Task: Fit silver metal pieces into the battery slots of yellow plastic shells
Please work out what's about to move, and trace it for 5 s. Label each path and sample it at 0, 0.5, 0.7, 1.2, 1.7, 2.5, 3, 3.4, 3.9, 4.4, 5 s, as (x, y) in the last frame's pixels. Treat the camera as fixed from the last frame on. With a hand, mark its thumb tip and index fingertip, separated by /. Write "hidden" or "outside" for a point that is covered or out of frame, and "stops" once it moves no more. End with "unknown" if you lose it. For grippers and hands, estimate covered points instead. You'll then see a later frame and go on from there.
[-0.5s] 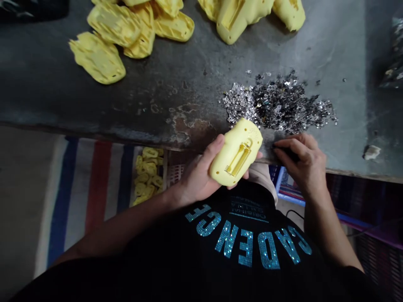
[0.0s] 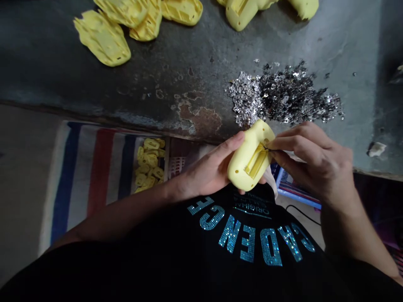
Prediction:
yellow plastic shell: (251, 156) (251, 160) (252, 160) (251, 159) (259, 161) (262, 159) (268, 162) (281, 157) (221, 131) stops
left hand: (250, 129)/(273, 143) (250, 133)/(274, 148) (249, 134)/(273, 148) (246, 132)/(270, 148) (258, 150)/(263, 137) (256, 147)/(269, 137) (268, 168)/(272, 134) (269, 187)/(276, 156) (213, 129)/(229, 113) (199, 114)/(235, 120) (200, 114)/(238, 123)
right hand: (271, 151)/(263, 151) (270, 156)/(256, 157) (274, 156)/(262, 154) (276, 163)/(263, 155) (275, 158)/(273, 161) (277, 157)/(275, 159) (267, 164)/(274, 128) (273, 162)/(296, 135) (270, 130)/(263, 123) (291, 140)/(287, 138) (293, 140)/(289, 138)

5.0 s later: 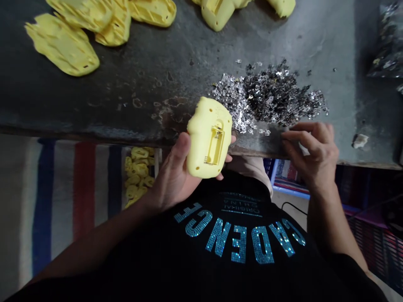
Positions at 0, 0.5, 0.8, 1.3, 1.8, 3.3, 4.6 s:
yellow plastic shell: (209, 138) (216, 142) (217, 143) (220, 145) (220, 145) (227, 149) (248, 172)
small silver metal piece: hidden hidden hidden hidden (277, 141) (276, 142) (257, 158)
left hand: (181, 125)/(225, 129) (194, 130)/(230, 129) (195, 134)/(229, 132) (198, 134)/(233, 132) (195, 138)/(233, 131) (208, 145)/(236, 136) (236, 160)/(260, 147)
right hand: (282, 140)/(279, 138) (262, 130)/(260, 131) (271, 141)/(269, 142) (272, 134)/(268, 135) (284, 141)/(281, 141) (279, 140)/(279, 142) (260, 155)/(261, 160)

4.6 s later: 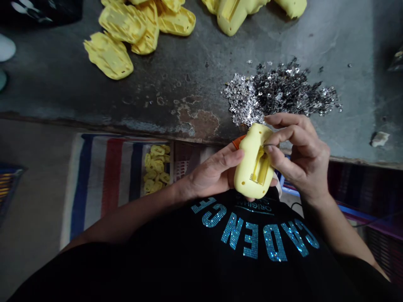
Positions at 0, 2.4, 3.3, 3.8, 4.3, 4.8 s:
yellow plastic shell: hidden hidden (215, 177) (246, 152) (247, 156) (249, 156)
left hand: (243, 147)/(267, 140) (142, 155)/(141, 146) unknown
right hand: (267, 146)/(268, 151) (193, 45)/(192, 24) (225, 176)/(224, 169) (306, 135)/(302, 135) (328, 118)/(323, 110) (326, 135)/(319, 135)

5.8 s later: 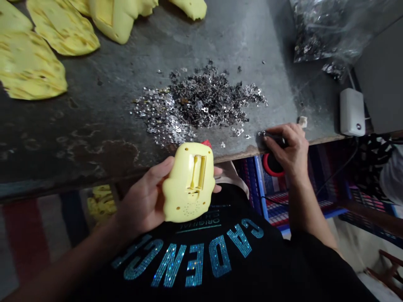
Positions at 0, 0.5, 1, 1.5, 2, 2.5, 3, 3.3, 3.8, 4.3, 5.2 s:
yellow plastic shell: (189, 182) (187, 184) (195, 190) (188, 199) (194, 196) (192, 200) (185, 206) (186, 206) (186, 207) (194, 203) (185, 207)
small silver metal piece: (261, 134) (262, 130) (219, 164) (202, 170) (207, 175) (212, 176) (207, 186) (206, 184) (205, 183) hidden hidden
left hand: (176, 156)/(209, 156) (172, 158)/(207, 156) (185, 158)/(216, 165) (179, 162)/(217, 174) (185, 162)/(219, 162) (183, 170)/(211, 164) (167, 200)/(203, 163) (170, 191)/(207, 162) (166, 186)/(206, 163) (186, 205)/(207, 165) (165, 201)/(196, 179)
right hand: (266, 135)/(266, 134) (267, 133)/(262, 130) (224, 169)/(223, 172) (210, 177)/(199, 181) (218, 176)/(199, 180) (215, 177)/(204, 172) (205, 198)/(206, 177) (209, 186)/(207, 175) (209, 187)/(209, 171) (204, 198)/(210, 174) (204, 196)/(214, 173)

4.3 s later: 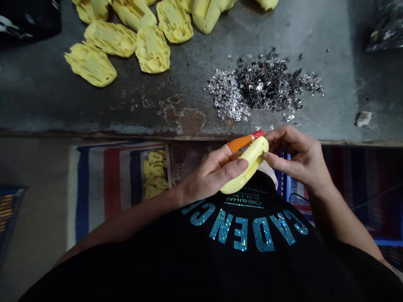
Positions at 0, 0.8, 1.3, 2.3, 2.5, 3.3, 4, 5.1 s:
yellow plastic shell: (246, 165) (240, 165) (225, 128) (238, 146) (236, 148) (233, 149) (234, 148) (210, 127)
small silver metal piece: hidden hidden hidden (261, 140) (250, 142) (243, 139) (246, 137) hidden
left hand: (247, 159)/(257, 140) (231, 153)/(249, 147) (226, 157)/(228, 117) (229, 118)/(261, 132) (226, 122)/(257, 134) (228, 121)/(252, 138) (225, 119)/(254, 137) (190, 124)/(215, 104)
right hand: (256, 162)/(262, 145) (256, 160)/(265, 145) (275, 141)/(276, 135) (264, 149)/(259, 144) (255, 148)/(245, 146) (251, 142)/(242, 142) (261, 141)/(248, 140) (274, 123)/(270, 124)

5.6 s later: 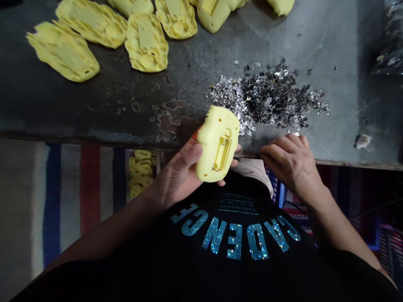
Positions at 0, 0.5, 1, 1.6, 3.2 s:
yellow plastic shell: (217, 144) (221, 148) (229, 161) (227, 172) (205, 165)
small silver metal piece: (259, 154) (257, 154) (255, 156) (234, 157) hidden
left hand: (196, 137)/(227, 130) (205, 145)/(227, 127) (212, 154)/(241, 135) (208, 164)/(239, 149) (193, 178)/(214, 165)
right hand: (263, 150)/(262, 156) (262, 155)/(264, 162) (256, 158)/(260, 160) (234, 157)/(236, 159) (214, 163)/(195, 131)

